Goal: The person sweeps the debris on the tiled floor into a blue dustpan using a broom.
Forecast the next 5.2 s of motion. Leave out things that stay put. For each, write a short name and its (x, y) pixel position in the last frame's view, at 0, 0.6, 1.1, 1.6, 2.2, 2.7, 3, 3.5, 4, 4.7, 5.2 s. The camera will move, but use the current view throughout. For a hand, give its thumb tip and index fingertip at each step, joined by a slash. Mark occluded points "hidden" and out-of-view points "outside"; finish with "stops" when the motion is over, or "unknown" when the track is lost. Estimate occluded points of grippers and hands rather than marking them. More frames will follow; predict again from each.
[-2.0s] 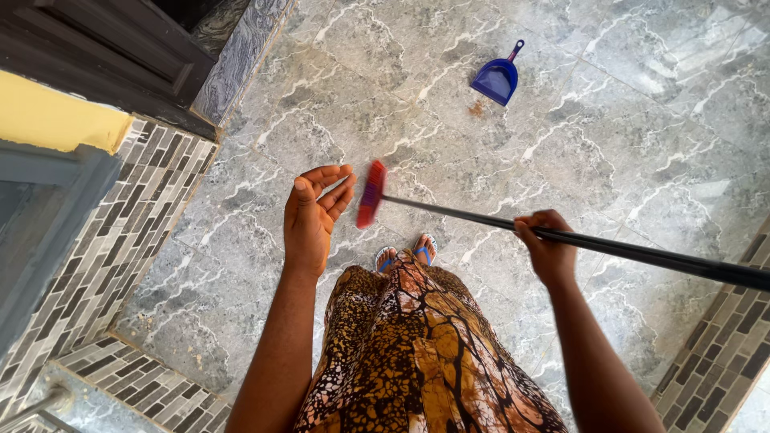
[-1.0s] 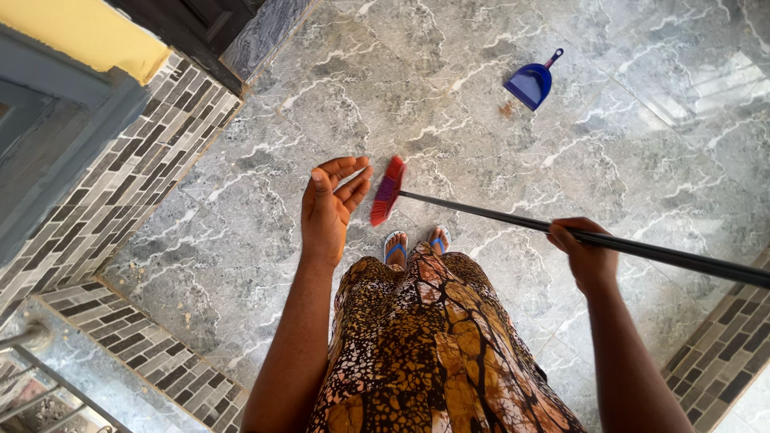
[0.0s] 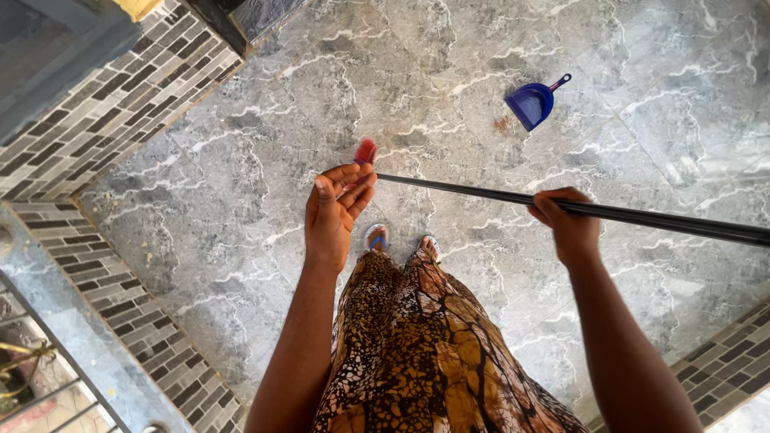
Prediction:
broom with red bristles and long black handle: (491, 194) (515, 206) (528, 177) (525, 169) (523, 156) (570, 149) (509, 150) (547, 138) (490, 149) (513, 143) (563, 119)
left hand: (318, 182)/(353, 169) (310, 176)/(346, 163) (340, 172)/(369, 156) (391, 171)/(415, 152) (362, 195)/(386, 175) (364, 193)/(389, 172) (363, 194)/(387, 171) (360, 205)/(381, 179) (349, 232)/(369, 206) (365, 223)/(386, 196) (370, 227)/(389, 200)
right hand: (540, 200)/(542, 199) (565, 212)/(566, 211) (574, 179)/(576, 176) (573, 162)/(575, 160) (579, 143)/(581, 143) (629, 137)/(635, 136) (554, 137)/(559, 136) (601, 120)/(604, 120) (524, 135)/(527, 132) (555, 123)/(562, 122) (618, 91)/(627, 90)

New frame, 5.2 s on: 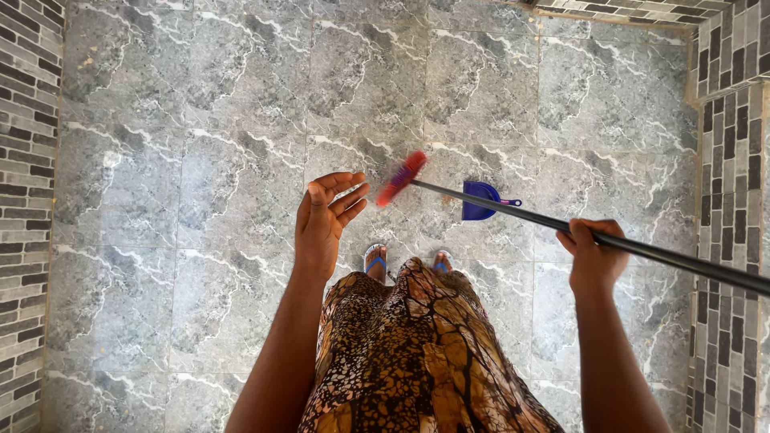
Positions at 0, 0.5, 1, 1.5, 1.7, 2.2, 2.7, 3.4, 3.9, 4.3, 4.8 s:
broom with red bristles and long black handle: (525, 215) (458, 196) (523, 204) (488, 184) (524, 211) (567, 215) (578, 244) (499, 228) (516, 218) (475, 210) (484, 198)
left hand: (312, 188)/(346, 177) (294, 198)/(330, 185) (324, 190)/(357, 179) (312, 205)/(345, 192) (334, 198)/(365, 188) (408, 179)/(437, 178) (414, 179)/(442, 181) (364, 186)/(394, 180) (329, 204)/(360, 192) (300, 229)/(334, 212) (283, 251)/(317, 230)
right hand: (575, 223)/(581, 228) (489, 202)/(494, 203) (574, 207)/(582, 213) (525, 190)/(533, 193) (569, 227)/(578, 230) (609, 227)/(618, 233) (623, 266)/(631, 275) (540, 231)/(545, 233) (563, 221)/(568, 221) (523, 201)/(529, 201) (528, 192)/(532, 188)

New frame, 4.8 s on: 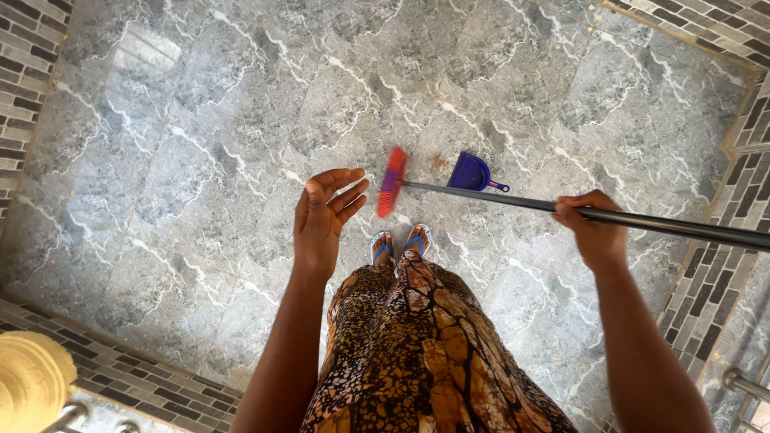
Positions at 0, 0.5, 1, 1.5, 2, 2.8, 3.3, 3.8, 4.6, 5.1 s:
broom with red bristles and long black handle: (513, 201) (478, 205) (466, 200) (383, 215) (405, 188) (363, 211) (309, 242) (327, 226) (315, 224) (318, 222)
left hand: (309, 184)/(346, 173) (290, 197)/(329, 184) (230, 234)/(272, 214) (159, 300)/(201, 269) (162, 303)/(205, 271) (136, 353)/(172, 316) (123, 386)/(157, 347) (116, 408)/(149, 368) (107, 402)/(140, 362) (106, 380)/(139, 342)
right hand: (558, 210)/(565, 208) (528, 208)/(535, 206) (522, 192)/(528, 193) (423, 203)/(429, 199) (449, 169)/(455, 167) (391, 191)/(395, 188) (330, 221)/(333, 216) (350, 201)/(352, 196) (336, 197)/(338, 192) (344, 191)/(348, 188)

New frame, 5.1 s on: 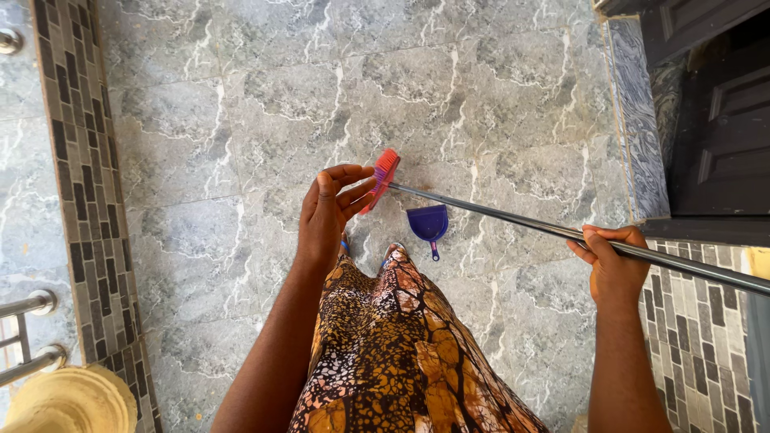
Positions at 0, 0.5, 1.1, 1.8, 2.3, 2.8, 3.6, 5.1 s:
broom with red bristles and long black handle: (525, 221) (480, 223) (421, 198) (324, 164) (277, 125) (237, 109) (120, 47) outside
left hand: (321, 174)/(357, 168) (250, 183)/(291, 173) (100, 184)/(156, 167) outside/(17, 158) outside outside outside outside
right hand: (589, 232)/(600, 236) (550, 245)/(562, 247) (498, 213)/(509, 213) (383, 164)/(401, 164) (336, 127)/(349, 127) (290, 117)/(305, 119) (168, 44)/(176, 41) (113, 1)/outside

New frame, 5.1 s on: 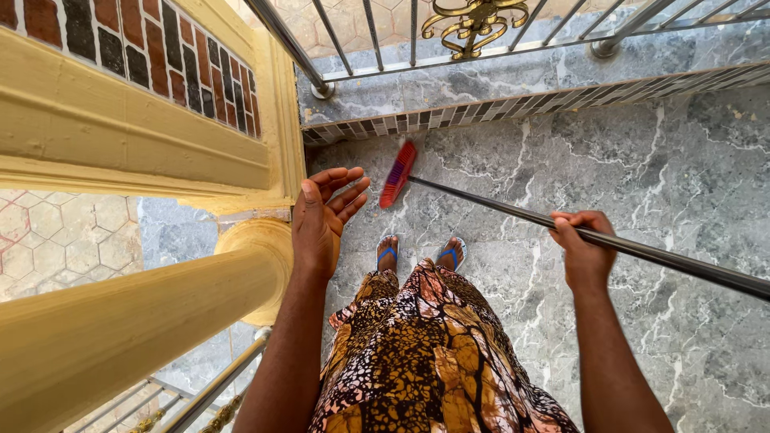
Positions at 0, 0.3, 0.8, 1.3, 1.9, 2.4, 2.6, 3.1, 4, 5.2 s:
broom with red bristles and long black handle: (513, 210) (497, 201) (511, 215) (495, 216) (484, 220) (463, 229) (453, 233) (429, 218) (478, 210) (511, 199)
left hand: (304, 183)/(340, 174) (316, 177)/(351, 169) (302, 179)/(337, 170) (301, 172)/(336, 162) (300, 173)/(336, 164) (303, 182)/(341, 173) (291, 184)/(328, 174) (274, 186)/(312, 177) (316, 180)/(350, 170) (326, 179)/(361, 169)
right hand: (560, 220)/(571, 220) (542, 205)/(554, 202) (562, 219)/(562, 220) (539, 231)/(541, 229) (530, 232)/(531, 231) (503, 235)/(506, 235) (495, 240)/(497, 239) (461, 220)/(463, 219) (525, 217)/(527, 216) (564, 202)/(569, 204)

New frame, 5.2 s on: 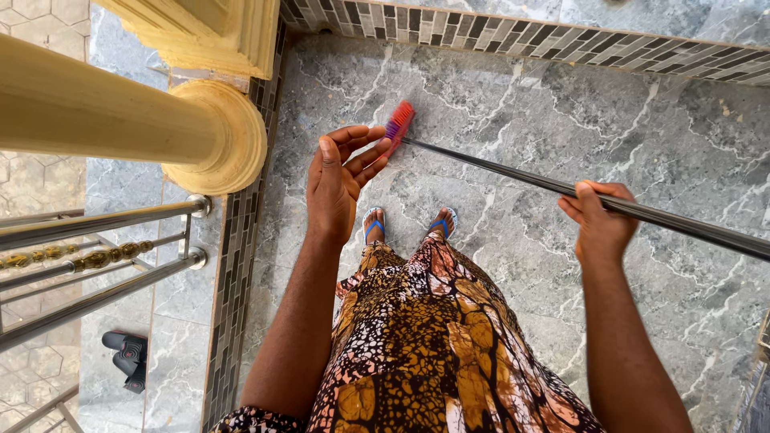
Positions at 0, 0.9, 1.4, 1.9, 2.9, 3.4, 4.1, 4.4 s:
broom with red bristles and long black handle: (525, 177) (476, 168) (548, 202) (535, 186) (571, 200) (573, 213) (663, 215) (667, 191)
left hand: (320, 141)/(362, 131) (291, 152)/(334, 141) (324, 143)/(366, 135) (317, 155)/(358, 143) (361, 132)/(399, 124) (453, 112)/(480, 112) (623, 46)/(631, 63) (656, 36)/(659, 55)
right hand: (583, 184)/(588, 187) (523, 177)/(527, 178) (611, 218)/(619, 223) (583, 205)/(589, 207) (633, 220)/(630, 226) (613, 237)/(613, 238) (707, 249)/(709, 253) (713, 231)/(714, 236)

